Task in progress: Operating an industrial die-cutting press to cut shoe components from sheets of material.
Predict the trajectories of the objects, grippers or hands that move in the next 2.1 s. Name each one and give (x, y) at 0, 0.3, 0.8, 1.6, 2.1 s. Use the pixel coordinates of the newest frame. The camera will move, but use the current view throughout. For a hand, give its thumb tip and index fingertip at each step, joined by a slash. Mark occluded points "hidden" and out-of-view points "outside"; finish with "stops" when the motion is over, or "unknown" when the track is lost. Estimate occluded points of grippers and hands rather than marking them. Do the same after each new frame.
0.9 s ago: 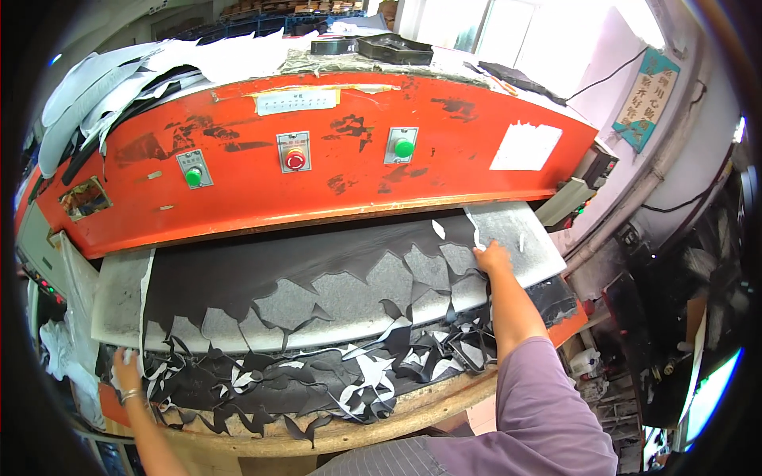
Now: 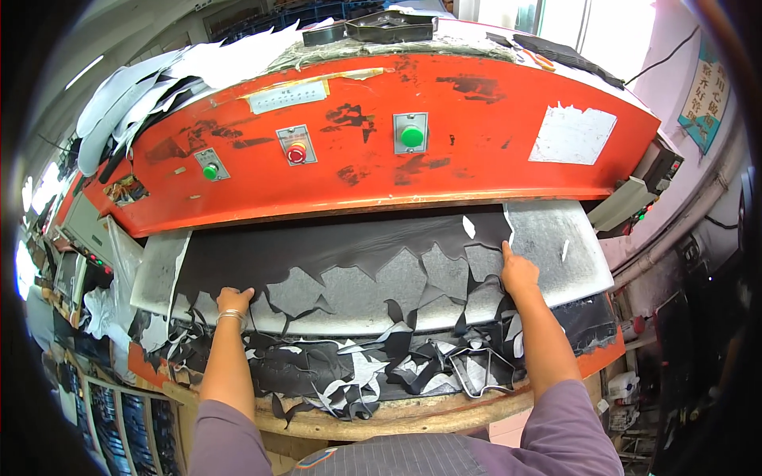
black leather sheet: (339, 248) (349, 254) (351, 271) (243, 278) (238, 276)
metal cutting die: (480, 369) (480, 369) (480, 369) (480, 369) (231, 290)
left hand: (255, 289)/(245, 292) (245, 289)/(244, 299) (284, 343)/(263, 328) (193, 307)/(194, 298) (195, 308)/(181, 289)
right hand: (513, 266)/(511, 246) (519, 278)/(510, 254) (548, 310)/(548, 295) (511, 395)/(518, 401) (213, 282)/(221, 284)

